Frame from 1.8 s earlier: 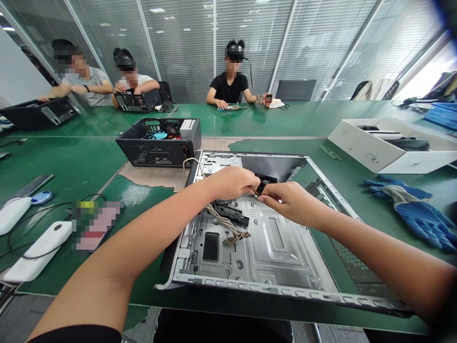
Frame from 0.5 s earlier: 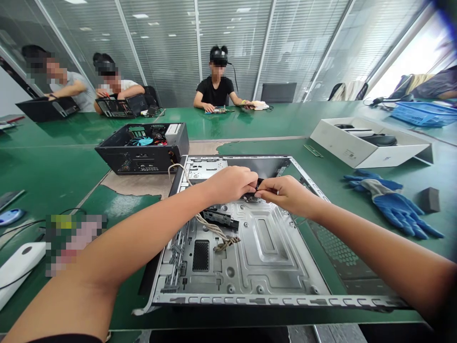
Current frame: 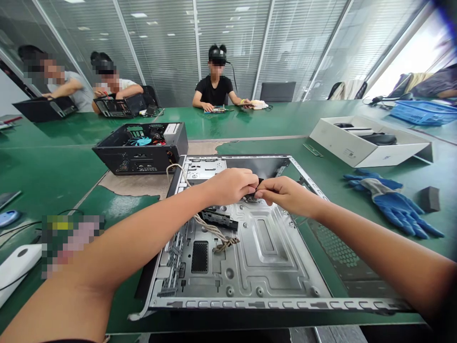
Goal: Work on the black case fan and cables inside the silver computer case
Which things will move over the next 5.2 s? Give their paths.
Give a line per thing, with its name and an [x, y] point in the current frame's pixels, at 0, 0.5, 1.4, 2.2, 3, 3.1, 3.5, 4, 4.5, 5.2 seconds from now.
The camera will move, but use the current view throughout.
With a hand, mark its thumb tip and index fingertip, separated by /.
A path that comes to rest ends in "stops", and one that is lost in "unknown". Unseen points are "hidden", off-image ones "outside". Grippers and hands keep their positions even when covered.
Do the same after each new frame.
beige cable bundle: [224, 240] [224, 240] [224, 240] [224, 240] [223, 245] [225, 241] [227, 228] [223, 224] [227, 222] [241, 220]
thin black fan cable: [253, 193] [253, 191] [246, 201] [229, 207] [233, 216] [226, 208] stops
long loose beige cable: [176, 166] [176, 166] [176, 166] [176, 166] [176, 166] [176, 166] [176, 166] [176, 166] [191, 183] [261, 252]
left hand: [253, 188]/[251, 193] [255, 189]/[253, 193] [248, 201]/[243, 203] [208, 237]/[211, 227] [203, 231]/[202, 237] [205, 230]/[203, 234] [211, 225]/[206, 226] [189, 183]/[200, 185] [184, 180]/[184, 184] [233, 204]/[236, 201]
right hand: [257, 194]/[264, 203] [256, 192]/[264, 205] [254, 204]/[255, 207] [252, 212]/[255, 217] [250, 236]/[248, 229] [253, 236]/[251, 232] [230, 227]/[239, 230] [230, 233]/[234, 235] [232, 227]/[233, 229] [230, 201]/[231, 213]

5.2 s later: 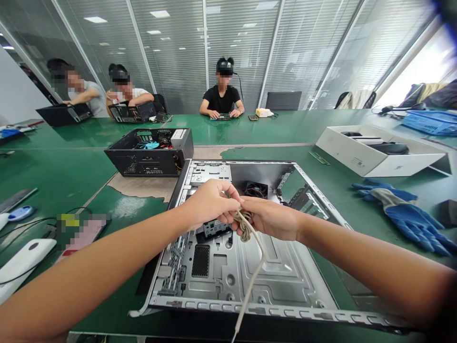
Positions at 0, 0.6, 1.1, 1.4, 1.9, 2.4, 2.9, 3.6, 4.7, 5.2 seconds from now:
beige cable bundle: [243, 223] [245, 212] [241, 210] [239, 229] [243, 214] [244, 203] stops
long loose beige cable: [263, 257] [277, 249] [286, 229] [274, 204] [268, 231] [268, 228] [266, 230] [264, 232] [260, 229] [255, 231]
left hand: [236, 206]/[238, 204] [221, 212]/[224, 208] [215, 212]/[219, 215] [216, 217]/[219, 224] [231, 215]/[226, 218] [231, 207]/[226, 209] [238, 205]/[229, 209] [234, 208]/[226, 213] stops
right hand: [232, 202]/[233, 215] [239, 203]/[238, 208] [245, 195]/[246, 202] [249, 192]/[250, 199] [256, 223]/[248, 222] [239, 210]/[246, 211] [243, 207]/[249, 209] [239, 213]/[234, 194] [255, 218]/[250, 217] [236, 197]/[242, 203]

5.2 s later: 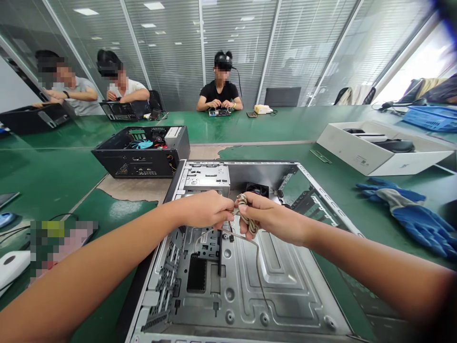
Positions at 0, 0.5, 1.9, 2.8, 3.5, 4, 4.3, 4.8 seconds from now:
beige cable bundle: [244, 212] [237, 200] [246, 218] [246, 209] [244, 216] [245, 209] [244, 217] [244, 217]
long loose beige cable: [257, 248] [249, 250] [206, 281] [180, 317] stops
right hand: [235, 208]/[241, 213] [255, 219]/[236, 209] [232, 225]/[237, 222] [228, 217]/[238, 217] [229, 207]/[238, 213] [231, 206]/[239, 201] [231, 204]/[240, 208] [234, 202]/[239, 205]

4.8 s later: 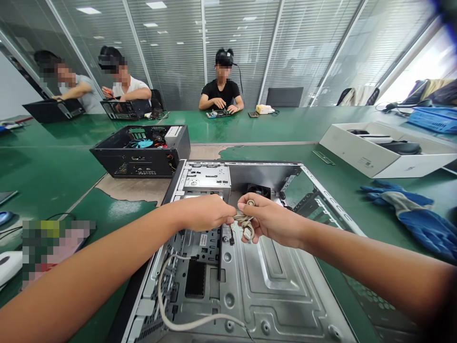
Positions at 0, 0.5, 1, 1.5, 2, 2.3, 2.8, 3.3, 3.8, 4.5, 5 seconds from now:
beige cable bundle: [246, 221] [243, 232] [239, 222] [237, 224] [243, 216] [243, 216] [246, 223] [244, 216] [243, 223] [243, 205] [247, 210]
left hand: [231, 223]/[221, 229] [231, 223]/[225, 233] [231, 219]/[226, 227] [225, 228]/[224, 238] [220, 225]/[221, 234] [228, 225]/[224, 234] [226, 225]/[218, 231] [228, 223]/[221, 231] [227, 223]/[216, 227] [242, 217]/[227, 221] [239, 208]/[221, 217]
right hand: [235, 204]/[241, 208] [242, 236]/[230, 221] [239, 220]/[239, 224] [234, 230]/[238, 228] [230, 213]/[244, 226] [235, 224]/[241, 226] [234, 210]/[241, 217] [235, 209]/[244, 217] [236, 206]/[243, 216] [236, 211]/[243, 210] [245, 218]/[249, 218]

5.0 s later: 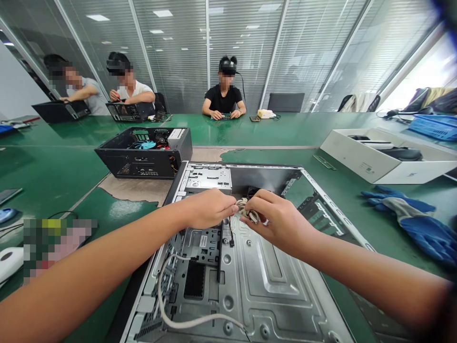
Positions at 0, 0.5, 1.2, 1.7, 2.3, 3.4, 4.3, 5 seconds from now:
beige cable bundle: [247, 211] [241, 204] [246, 205] [250, 210] [255, 208] [247, 209] [249, 203] [258, 199]
left hand: [240, 209]/[222, 217] [237, 204]/[222, 214] [237, 219]/[224, 224] [238, 227]/[221, 229] [238, 221]/[227, 225] [241, 205]/[220, 217] [239, 206]/[220, 212] [242, 204]/[252, 192]
right hand: [245, 219]/[249, 219] [239, 223]/[247, 225] [241, 214]/[247, 218] [254, 206]/[249, 203] [266, 199]/[256, 199] [259, 210]/[267, 220] [260, 203]/[267, 210] [255, 207]/[264, 212]

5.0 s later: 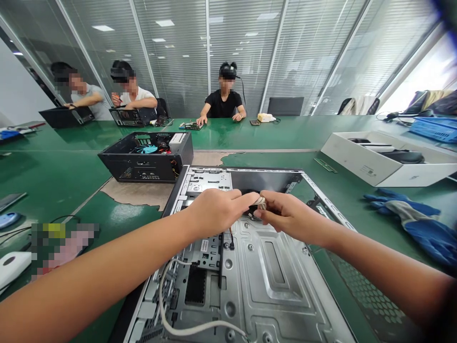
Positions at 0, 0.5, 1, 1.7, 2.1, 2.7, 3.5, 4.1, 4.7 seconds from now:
beige cable bundle: [259, 203] [257, 200] [255, 198] [253, 201] [255, 204] [254, 204] [252, 213] [257, 223] [253, 210]
left hand: [243, 209]/[253, 197] [248, 204]/[256, 202] [245, 200]/[250, 209] [241, 206]/[248, 206] [250, 205]/[245, 216] [247, 206]/[239, 214] [242, 214]/[239, 218] [245, 226]/[237, 223] [250, 207]/[232, 213]
right hand: [256, 211]/[265, 216] [268, 204]/[271, 213] [268, 198]/[274, 210] [256, 209]/[269, 226] [259, 209]/[264, 215] [255, 208]/[262, 216] [254, 206]/[268, 221] [250, 215]/[268, 227] [258, 215]/[260, 218]

